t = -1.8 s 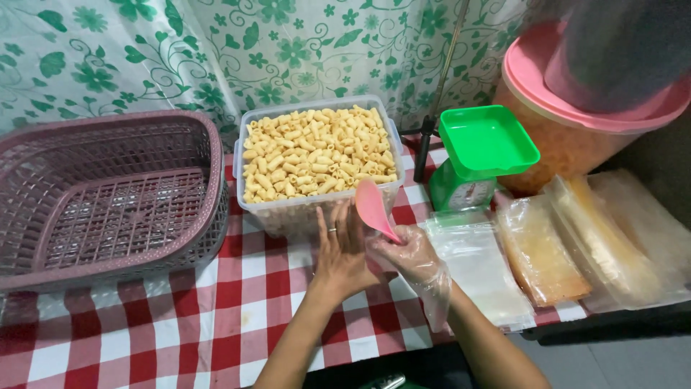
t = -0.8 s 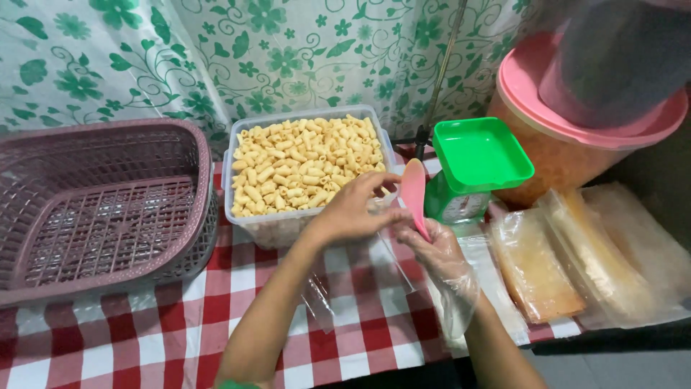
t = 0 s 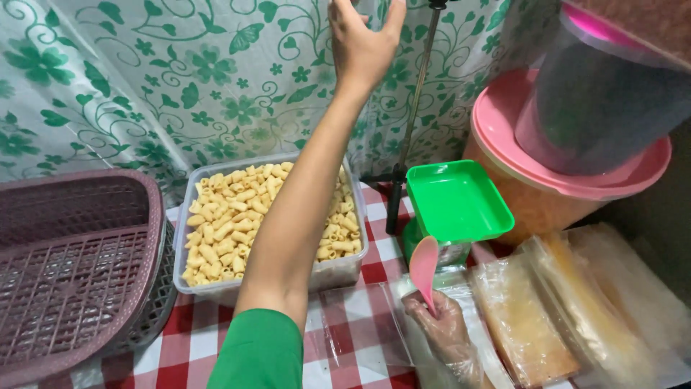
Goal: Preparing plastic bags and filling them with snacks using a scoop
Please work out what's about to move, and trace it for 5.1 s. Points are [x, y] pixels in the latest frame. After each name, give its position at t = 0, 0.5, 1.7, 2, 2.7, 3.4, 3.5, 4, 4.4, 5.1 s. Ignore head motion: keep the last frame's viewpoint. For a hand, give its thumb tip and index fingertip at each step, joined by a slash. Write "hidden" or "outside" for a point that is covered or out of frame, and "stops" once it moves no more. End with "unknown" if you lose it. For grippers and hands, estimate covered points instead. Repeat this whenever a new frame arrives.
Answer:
pink plastic scoop: [424, 270] [426, 273] [425, 275] [426, 275] [399, 281] [305, 307] [299, 305] [342, 289] [330, 304] [322, 317]
clear plastic bag: [365, 324] [365, 328] [362, 327] [363, 328] [345, 334] [271, 387] [267, 379] [284, 369] [282, 383] [289, 386]
left hand: [396, 5]/outside outside outside/[375, 13] outside [343, 171]/[335, 130] outside/[245, 353] [310, 359]/[256, 336] outside/[322, 339] outside/[328, 335] outside/[333, 334]
right hand: [410, 303]/[405, 303] [412, 306]/[407, 302] [411, 311]/[408, 309] [411, 312]/[407, 309] [390, 318]/[391, 325] [298, 356]/[303, 351] [279, 353]/[286, 343] [324, 334]/[330, 328] [318, 347]/[324, 337] [326, 350]/[334, 360]

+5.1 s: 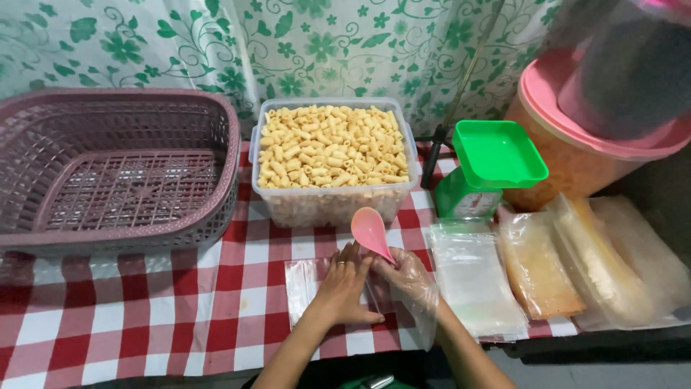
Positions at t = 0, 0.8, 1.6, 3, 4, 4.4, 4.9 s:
pink plastic scoop: [371, 233] [371, 227] [386, 227] [387, 217] [379, 227] [381, 226] [403, 214]
clear plastic bag: [335, 289] [335, 267] [340, 268] [343, 255] [342, 247] [336, 245] [347, 249]
left hand: [382, 321]/[372, 257] [378, 310]/[360, 242] [380, 310]/[366, 234] [377, 293]/[340, 235] [304, 240]/[294, 228] [299, 234]/[297, 238] [295, 238]/[297, 242]
right hand: [372, 260]/[378, 270] [366, 253]/[365, 265] [376, 255]/[372, 261] [376, 250]/[378, 237] [364, 269]/[366, 249] [363, 263]/[366, 242] [384, 249]/[387, 242]

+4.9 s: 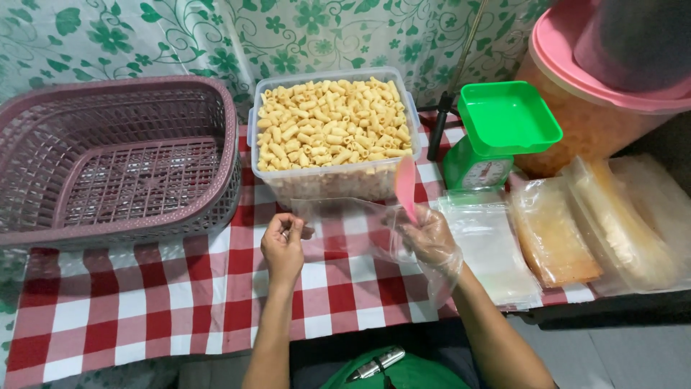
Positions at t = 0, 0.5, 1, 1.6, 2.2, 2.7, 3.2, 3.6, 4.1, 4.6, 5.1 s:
pink plastic scoop: [405, 189] [419, 184] [425, 184] [439, 182] [443, 181] [431, 181] [447, 181] [432, 206] [412, 206] [415, 198] [406, 198]
clear plastic bag: [350, 228] [357, 230] [363, 228] [373, 229] [372, 233] [364, 237] [360, 237] [351, 227] [348, 229] [342, 225] [349, 235]
left hand: [298, 220]/[300, 223] [298, 220]/[301, 226] [311, 220]/[314, 226] [317, 228]/[315, 235] [318, 237]/[312, 244] [300, 235]/[304, 225] [310, 230]/[310, 224] [304, 232]/[306, 223] [299, 234]/[305, 224] [291, 234]/[295, 225] [265, 238]/[269, 220]
right hand: [388, 226]/[390, 218] [404, 221]/[404, 215] [406, 212]/[406, 220] [409, 218]/[416, 218] [418, 219]/[414, 208] [400, 225]/[401, 208] [399, 222]/[426, 211] [392, 231]/[402, 227] [377, 241]/[386, 237] [395, 222]/[392, 210] [391, 228]/[388, 228]

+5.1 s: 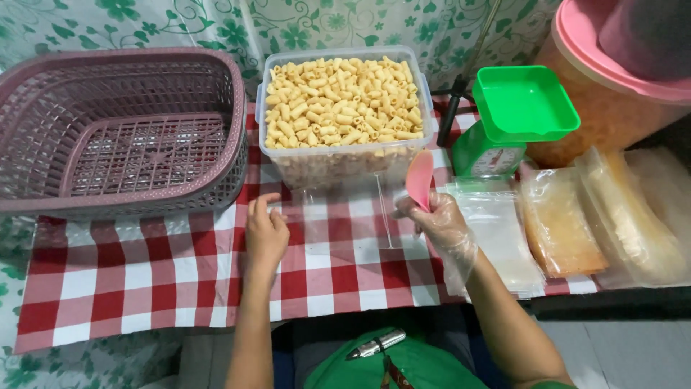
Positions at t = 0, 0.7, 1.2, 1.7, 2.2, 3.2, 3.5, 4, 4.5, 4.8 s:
pink plastic scoop: [419, 182] [420, 185] [417, 194] [411, 185] [440, 191] [415, 197] [406, 198] [391, 201] [389, 207] [384, 210]
clear plastic bag: [360, 216] [353, 218] [339, 226] [342, 226] [364, 199] [355, 204] [353, 209] [346, 226] [337, 234] [346, 230]
left hand: [274, 216]/[279, 198] [390, 252]/[378, 181] [400, 222]/[407, 195] [401, 239]/[406, 196] [310, 197]/[301, 188] [305, 198]/[310, 203] [307, 197]/[309, 203] [319, 219]/[299, 197] [391, 272]/[380, 199] [378, 273]/[369, 182]
right hand: [402, 211]/[399, 211] [407, 217]/[403, 213] [390, 228]/[391, 219] [379, 213]/[373, 206] [410, 199]/[404, 194] [378, 225]/[386, 216] [366, 225]/[374, 216] [370, 226]/[388, 218] [372, 242]/[378, 217] [369, 244]/[369, 232]

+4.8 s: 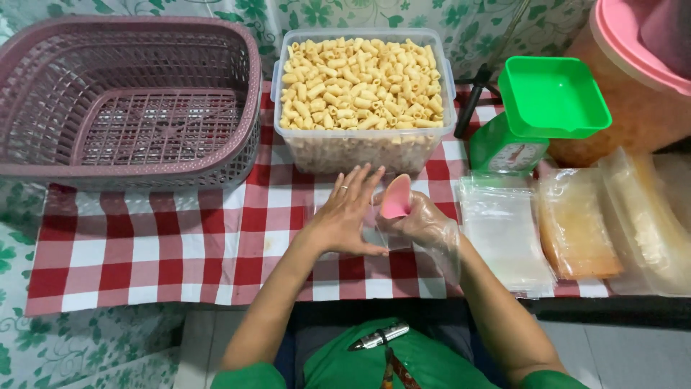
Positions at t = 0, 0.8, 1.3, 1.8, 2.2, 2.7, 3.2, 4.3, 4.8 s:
pink plastic scoop: [396, 199] [389, 172] [382, 169] [420, 59] [414, 57] [421, 67] [410, 65] [358, 84] [366, 62]
clear plastic bag: [356, 216] [350, 189] [343, 181] [322, 164] [336, 149] [337, 145] [334, 138] [320, 142] [327, 147]
scoopful of yellow tube snacks: hidden hidden hidden hidden hidden hidden hidden [347, 94] [346, 71]
left hand: [386, 262]/[383, 169] [385, 213]/[351, 148] [373, 202]/[338, 145] [355, 171]/[282, 122] [367, 160]/[302, 112] [371, 159]/[304, 109] [363, 158]/[300, 103] [347, 155]/[277, 113] [358, 158]/[288, 111]
right hand: [378, 232]/[380, 220] [383, 184]/[380, 184] [393, 182]/[408, 177] [448, 83]/[446, 86] [437, 79]/[446, 84] [442, 87]/[454, 89] [444, 70]/[444, 73] [391, 83]/[389, 85] [405, 59]/[406, 60]

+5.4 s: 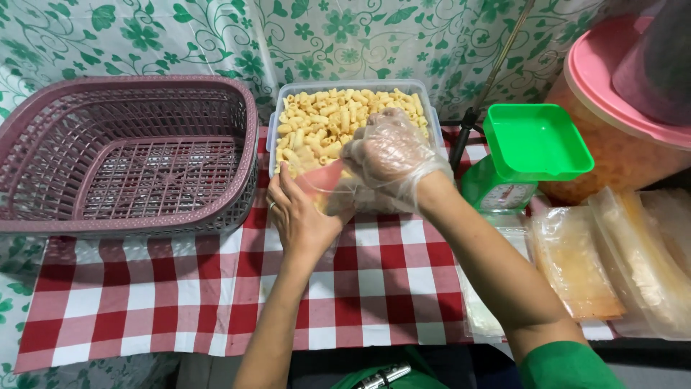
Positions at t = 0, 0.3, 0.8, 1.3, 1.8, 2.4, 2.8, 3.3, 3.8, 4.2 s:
pink plastic scoop: [323, 179] [321, 192] [329, 202] [319, 198] [317, 201] [315, 206] [317, 206] [323, 199] [330, 191] [329, 197]
scoopful of yellow tube snacks: [317, 196] [317, 199] [317, 206] [316, 213] [312, 215] stops
left hand: [356, 210]/[282, 164] [353, 216]/[297, 169] [365, 218]/[310, 175] [284, 216]/[276, 209] [281, 218]/[280, 213] [282, 215]/[278, 213] [280, 211]/[285, 217] [277, 213]/[282, 218] [279, 217]/[279, 222] [270, 222]/[256, 221]
right hand: [345, 167]/[350, 162] [347, 173]/[339, 160] [344, 194]/[349, 188] [343, 197]/[355, 186] [343, 201]/[355, 183] [348, 207]/[355, 198] [349, 201]/[356, 193] [358, 190]/[365, 179] [356, 176]/[368, 173] [354, 191]/[364, 181]

